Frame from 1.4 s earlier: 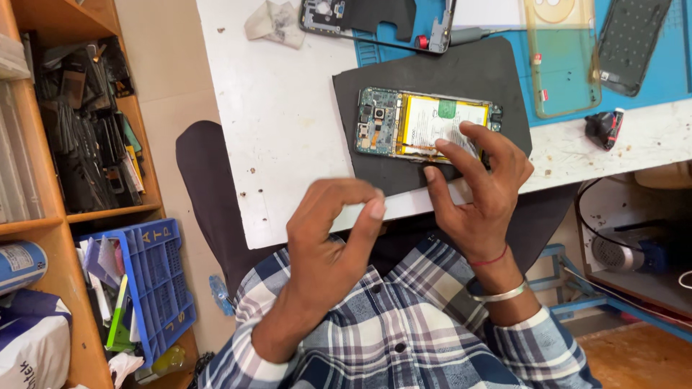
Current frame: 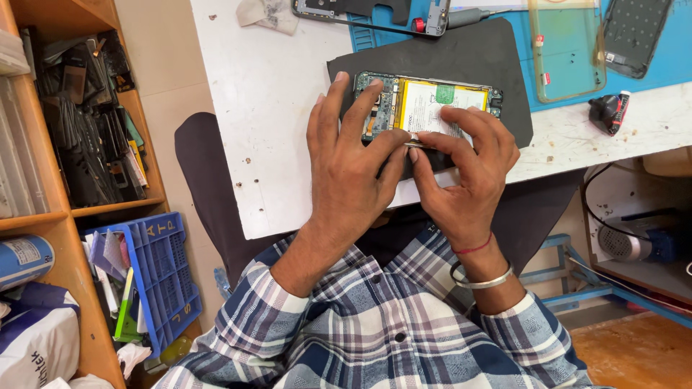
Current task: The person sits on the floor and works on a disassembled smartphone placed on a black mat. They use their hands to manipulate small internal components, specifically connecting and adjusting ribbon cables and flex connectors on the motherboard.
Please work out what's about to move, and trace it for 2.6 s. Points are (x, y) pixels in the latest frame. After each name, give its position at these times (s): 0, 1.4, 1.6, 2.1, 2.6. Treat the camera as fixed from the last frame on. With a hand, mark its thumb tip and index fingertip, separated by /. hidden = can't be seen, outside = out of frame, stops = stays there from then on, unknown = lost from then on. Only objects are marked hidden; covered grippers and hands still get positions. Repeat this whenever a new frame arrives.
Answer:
black phone mid-frame housing: (371, 11) (371, 11) (371, 11) (371, 11) outside
left hand: (407, 151)/(401, 139) (407, 150)/(401, 140) (402, 152)/(400, 133) (393, 144)/(391, 130) (369, 131)/(367, 116)
right hand: (412, 155)/(422, 138) (411, 151)/(420, 139) (412, 154)/(426, 130) (411, 69)/(431, 15) (409, 54)/outside

